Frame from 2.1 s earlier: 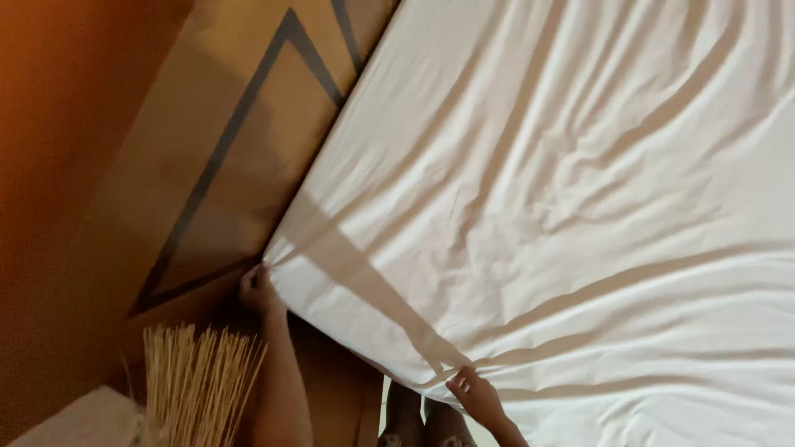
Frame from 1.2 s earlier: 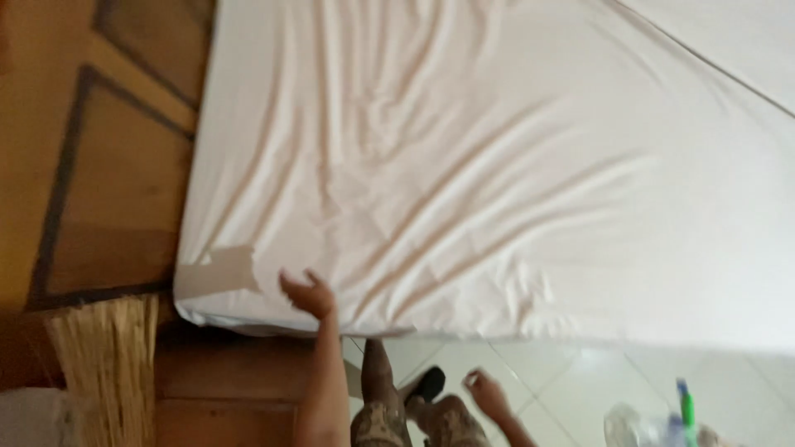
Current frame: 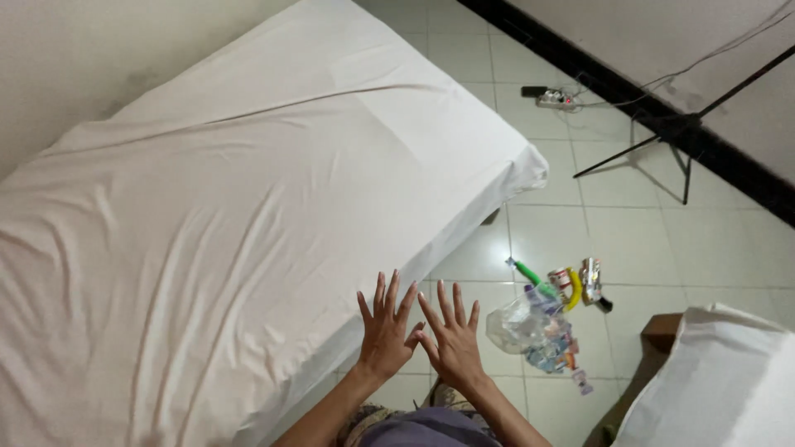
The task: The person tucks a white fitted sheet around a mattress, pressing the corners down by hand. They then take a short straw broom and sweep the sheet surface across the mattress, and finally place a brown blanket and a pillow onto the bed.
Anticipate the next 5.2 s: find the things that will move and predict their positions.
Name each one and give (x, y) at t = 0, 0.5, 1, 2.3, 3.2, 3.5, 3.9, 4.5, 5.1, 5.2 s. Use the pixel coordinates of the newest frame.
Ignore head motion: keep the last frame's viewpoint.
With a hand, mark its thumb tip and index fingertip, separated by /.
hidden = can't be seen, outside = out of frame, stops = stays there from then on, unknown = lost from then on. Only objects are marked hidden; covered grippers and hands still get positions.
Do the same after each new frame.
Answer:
white fitted sheet: (242, 217) (242, 217) (242, 217) (242, 217) (242, 217) (242, 217) (242, 217) (331, 133) (334, 143) (337, 141)
left hand: (428, 330)/(418, 288) (502, 227)/(485, 195) (539, 130)/(527, 99) (526, 33)/(506, 24) outside outside (386, 14)/(378, 21) (355, 31)/(347, 43) (334, 14)/(321, 17) (326, 11)/(310, 8)
right hand: (416, 331)/(422, 294) (498, 220)/(498, 186) (561, 146)/(562, 122) (551, 28)/(537, 27) outside outside outside/(342, 3) (329, 23)/(330, 27) (338, 20)/(340, 18) (338, 16)/(341, 15)

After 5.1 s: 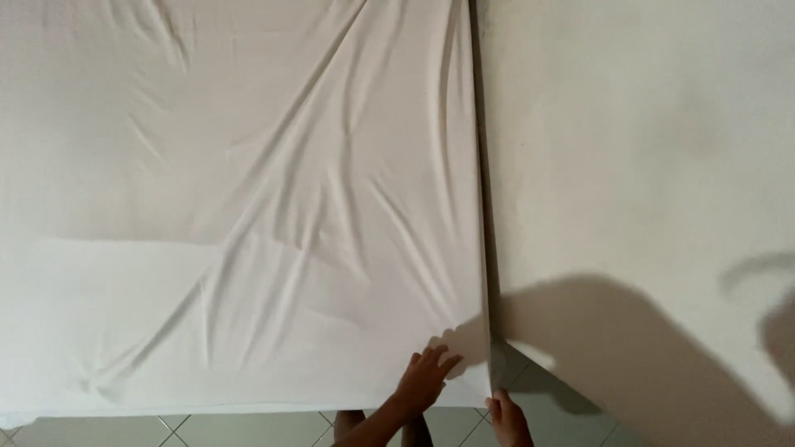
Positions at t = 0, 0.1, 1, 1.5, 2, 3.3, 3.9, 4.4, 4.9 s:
white fitted sheet: (242, 205) (239, 209) (229, 219) (214, 208) (212, 209) (235, 222) (240, 222) (239, 226) (251, 221)
left hand: (441, 381)/(455, 354) (448, 372)/(474, 347) (468, 401)/(474, 389) (318, 381)/(318, 357) (320, 414)/(314, 404) (326, 446)/(320, 434) (328, 446)/(329, 422) (318, 435)/(326, 396) outside/(309, 446)
right hand: (489, 397)/(496, 405) (491, 402)/(496, 411) (485, 368)/(486, 366) (445, 377)/(456, 377) (459, 390)/(466, 394) (480, 436)/(487, 440) (476, 433)/(480, 437) (453, 377)/(456, 381) (462, 410)/(455, 415)

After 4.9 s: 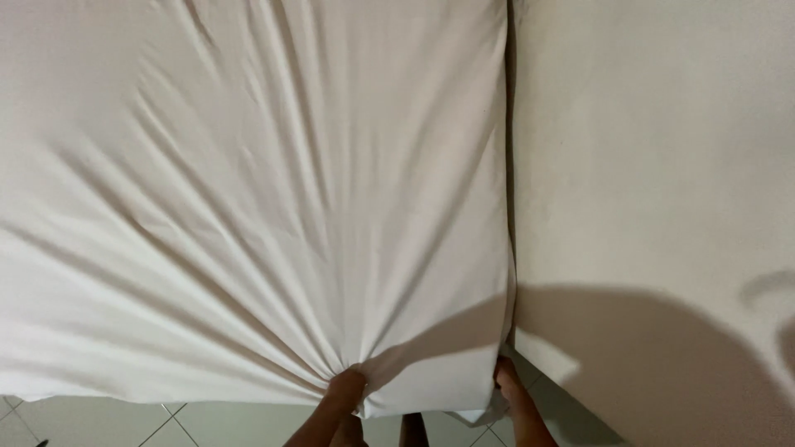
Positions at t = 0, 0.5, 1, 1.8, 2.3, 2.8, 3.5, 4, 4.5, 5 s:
white fitted sheet: (255, 199) (246, 206) (245, 212) (253, 201) (279, 220) (292, 219) (290, 214) (297, 216) (309, 211) (327, 207)
left hand: (347, 439)/(348, 412) outside/(356, 441) (365, 430)/(368, 411) (374, 390)/(378, 377) (395, 404)/(394, 397) (186, 387)/(186, 392) (180, 425)/(186, 437) (130, 387)/(118, 413) (122, 409)/(128, 416) (136, 379)/(151, 391)
right hand: (491, 361)/(485, 366) (505, 402)/(506, 409) (513, 353)/(507, 359) unknown

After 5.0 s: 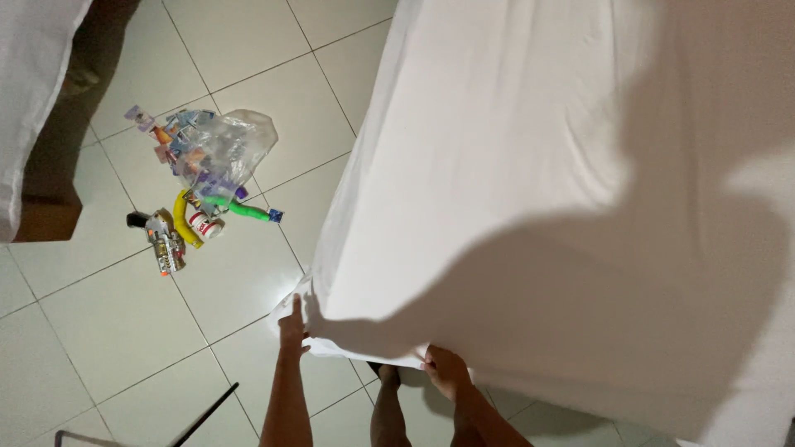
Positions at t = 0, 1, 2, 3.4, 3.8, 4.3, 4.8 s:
white fitted sheet: (565, 205) (580, 213) (566, 210) (668, 243) (715, 256) (748, 272) (719, 253)
left hand: (304, 303)/(306, 320) (302, 301)/(293, 306) (385, 323)/(366, 307) (625, 333)/(613, 290) (746, 366)/(712, 314) (754, 368)/(713, 317) (747, 367)/(709, 318)
right hand: (422, 365)/(431, 363) (406, 390)/(406, 391) (612, 406)/(612, 413) (786, 408)/(771, 409) outside outside outside

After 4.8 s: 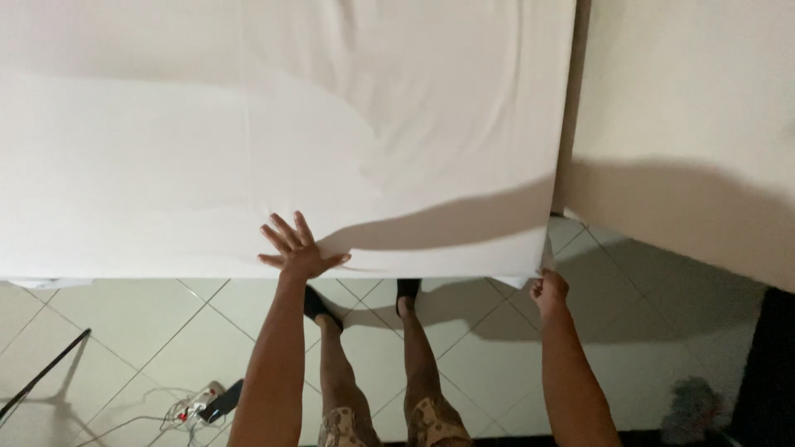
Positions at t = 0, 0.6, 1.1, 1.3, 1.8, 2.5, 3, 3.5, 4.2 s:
white fitted sheet: (280, 137) outside stops
left hand: (350, 259)/(295, 214) (340, 261)/(288, 215) (305, 258)/(266, 216) (225, 294)/(162, 263) outside outside outside outside outside
right hand: (547, 271)/(542, 274) (536, 270)/(533, 272) (413, 283)/(426, 260) (268, 300)/(272, 254) outside outside outside outside outside

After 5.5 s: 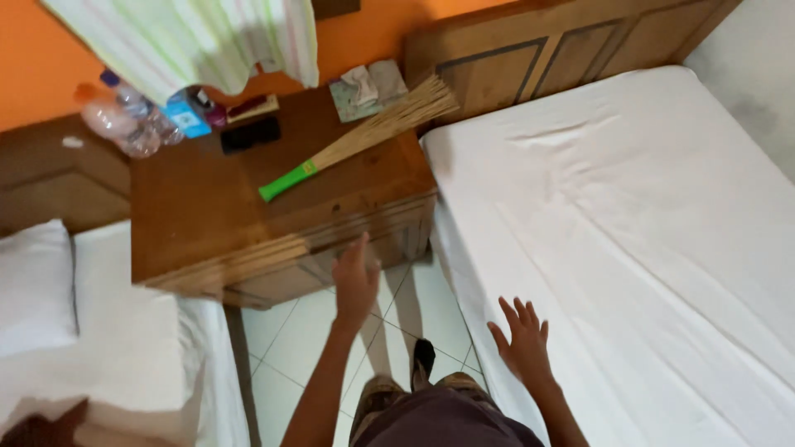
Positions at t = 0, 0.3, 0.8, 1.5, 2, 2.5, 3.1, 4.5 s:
short straw broom with green handle: (358, 140) (358, 140) (366, 169) (562, 231) (652, 341) outside outside outside
left hand: (377, 259)/(363, 232) (324, 208)/(315, 183) (321, 197)/(309, 176) (492, 270)/(489, 247) (574, 351)/(577, 332) (524, 327)/(518, 326) (569, 329)/(565, 326) (692, 415)/(677, 407)
right hand: (489, 324)/(501, 298) (463, 264)/(475, 245) (457, 252)/(469, 241) (469, 277)/(481, 267) (595, 368)/(588, 376) outside outside outside

